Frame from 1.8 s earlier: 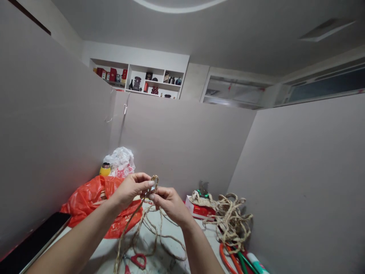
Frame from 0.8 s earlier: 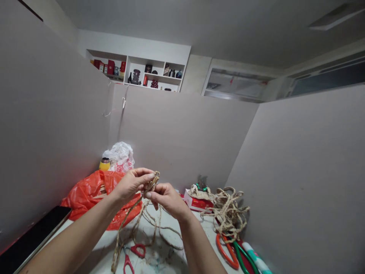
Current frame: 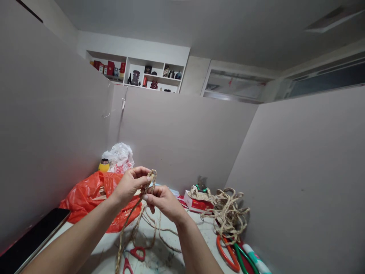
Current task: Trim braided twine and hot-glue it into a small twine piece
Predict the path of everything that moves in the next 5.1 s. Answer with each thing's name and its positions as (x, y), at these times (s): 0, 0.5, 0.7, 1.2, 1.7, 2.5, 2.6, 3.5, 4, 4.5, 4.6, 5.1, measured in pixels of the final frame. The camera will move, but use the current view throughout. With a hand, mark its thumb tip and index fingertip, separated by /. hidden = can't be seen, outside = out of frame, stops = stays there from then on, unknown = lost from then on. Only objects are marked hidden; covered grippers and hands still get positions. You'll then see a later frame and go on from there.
long braided twine: (143, 198) (144, 203) (144, 205) (147, 204) (147, 201) (146, 195) (146, 198) (134, 211) (137, 213) (130, 189) (130, 189) (132, 198)
short braided twine: (167, 233) (167, 233) (167, 233) (167, 233) (167, 233) (167, 233) (167, 233) (167, 233) (167, 233) (167, 233) (169, 222) (176, 174)
left hand: (197, 176)/(196, 173) (200, 180)/(197, 182) (198, 177)/(193, 181) (193, 169)/(192, 177) (187, 161)/(190, 166) (196, 176)/(197, 174) (197, 177)/(199, 171) (185, 174)/(184, 163) (189, 188)/(191, 179) (195, 205)/(198, 196) (195, 207)/(197, 200) (179, 174)/(181, 172)
right hand: (186, 194)/(191, 201) (188, 190)/(189, 197) (189, 189)/(187, 192) (189, 189)/(187, 194) (192, 183)/(191, 191) (211, 173)/(208, 181) (208, 176)/(207, 184) (217, 191)/(217, 188) unknown

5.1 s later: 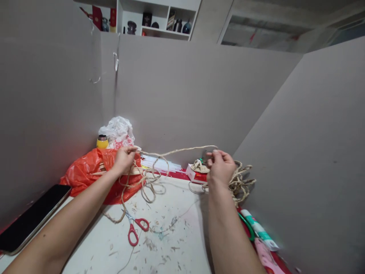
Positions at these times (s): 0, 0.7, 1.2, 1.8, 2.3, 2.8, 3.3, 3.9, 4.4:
long braided twine: (131, 177) (125, 180) (140, 170) stops
short braided twine: (174, 151) (156, 169) (143, 175) (176, 203) (193, 227) (221, 253) (214, 234) (194, 211) (189, 215)
pink hot glue gun: (267, 257) (267, 257) (267, 257) (267, 257) (267, 257) (267, 257) (267, 257) (237, 230) (273, 235)
left hand: (179, 151)/(181, 148) (182, 153)/(184, 143) (202, 161)/(205, 163) (235, 202)/(241, 209) (257, 230)/(250, 246) (288, 272)/(274, 268) outside/(266, 270) (243, 236)/(237, 234) (243, 235)/(236, 232)
right hand: (257, 146)/(256, 151) (219, 158)/(221, 162) (204, 164)/(207, 171) (238, 201)/(237, 203) (257, 218)/(253, 220) (298, 269)/(295, 269) (312, 271)/(300, 260) outside (341, 255)/(323, 250)

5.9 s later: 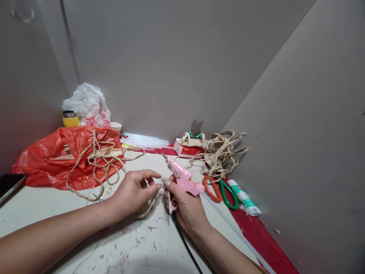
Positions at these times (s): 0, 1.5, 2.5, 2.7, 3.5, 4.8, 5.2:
short braided twine: (154, 196) (144, 200) (145, 200) (145, 200) stops
pink hot glue gun: (184, 180) (180, 195) (184, 192) (183, 192) (184, 195) (183, 197) (183, 198)
left hand: (202, 183)/(205, 178) (191, 162)/(191, 165) (194, 164)/(193, 166) (194, 164)/(194, 166) (192, 164)/(192, 164) stops
right hand: (210, 177)/(212, 182) (202, 189)/(201, 179) (207, 189)/(205, 187) (206, 188)/(205, 189) (205, 185)/(203, 175) (204, 186)/(200, 180) (203, 185)/(200, 178)

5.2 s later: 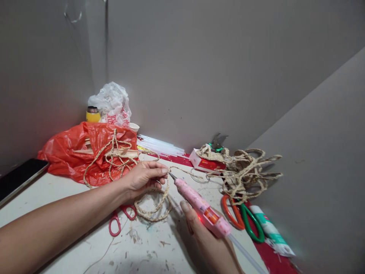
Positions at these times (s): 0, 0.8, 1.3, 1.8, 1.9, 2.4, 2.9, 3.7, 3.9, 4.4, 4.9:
short braided twine: (159, 202) (159, 203) (159, 203) (159, 203) (159, 203) (153, 193) (155, 201) (165, 216) (166, 215) (169, 217) (185, 201)
pink hot glue gun: (201, 207) (201, 207) (202, 207) (202, 205) (202, 205) (193, 197) (188, 187) stops
left hand: (213, 170)/(210, 171) (212, 171)/(207, 173) (212, 171)/(209, 172) (212, 172)/(210, 172) (213, 173)/(210, 172) (204, 153)/(201, 155) (217, 184)/(217, 185) (224, 204)/(228, 209) (226, 203)/(229, 208) (234, 204)/(233, 203) (239, 213)/(234, 212)

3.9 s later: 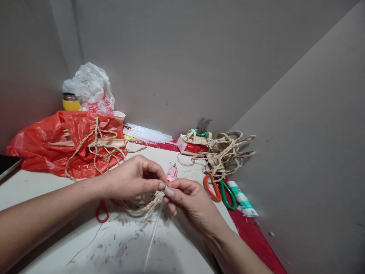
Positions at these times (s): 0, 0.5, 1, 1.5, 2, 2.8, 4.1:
short braided twine: (149, 204) (153, 206) (170, 189) (167, 188) (171, 190) (168, 183) (173, 184)
left hand: (209, 186)/(212, 189) (215, 186)/(215, 185) (221, 193)/(216, 193) (217, 189)/(219, 196) (221, 193)/(220, 202) (210, 184)/(213, 189) (217, 190)/(228, 191)
right hand: (207, 187)/(208, 191) (212, 189)/(213, 189) (219, 180)/(222, 181) (225, 186)/(217, 172) (220, 183)/(220, 189) (244, 165)/(242, 184) (233, 175)/(229, 160)

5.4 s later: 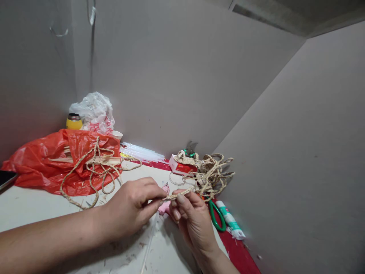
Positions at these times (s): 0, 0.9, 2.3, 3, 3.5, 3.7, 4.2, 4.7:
short braided twine: (171, 197) (171, 202) (169, 200) (169, 206) (166, 198) (166, 198) (155, 198) (156, 190)
left hand: (206, 199)/(213, 200) (214, 201)/(212, 212) (211, 205)/(216, 211) (216, 213)/(217, 213) (207, 201)/(211, 204) (213, 204)/(216, 204) (201, 202)/(204, 208) (207, 205)/(200, 196)
right hand: (222, 193)/(218, 193) (217, 194)/(214, 195) (218, 194)/(214, 189) (220, 192)/(219, 193) (217, 195)/(212, 190) (217, 193)/(212, 191) (209, 194)/(203, 194) (210, 187)/(202, 190)

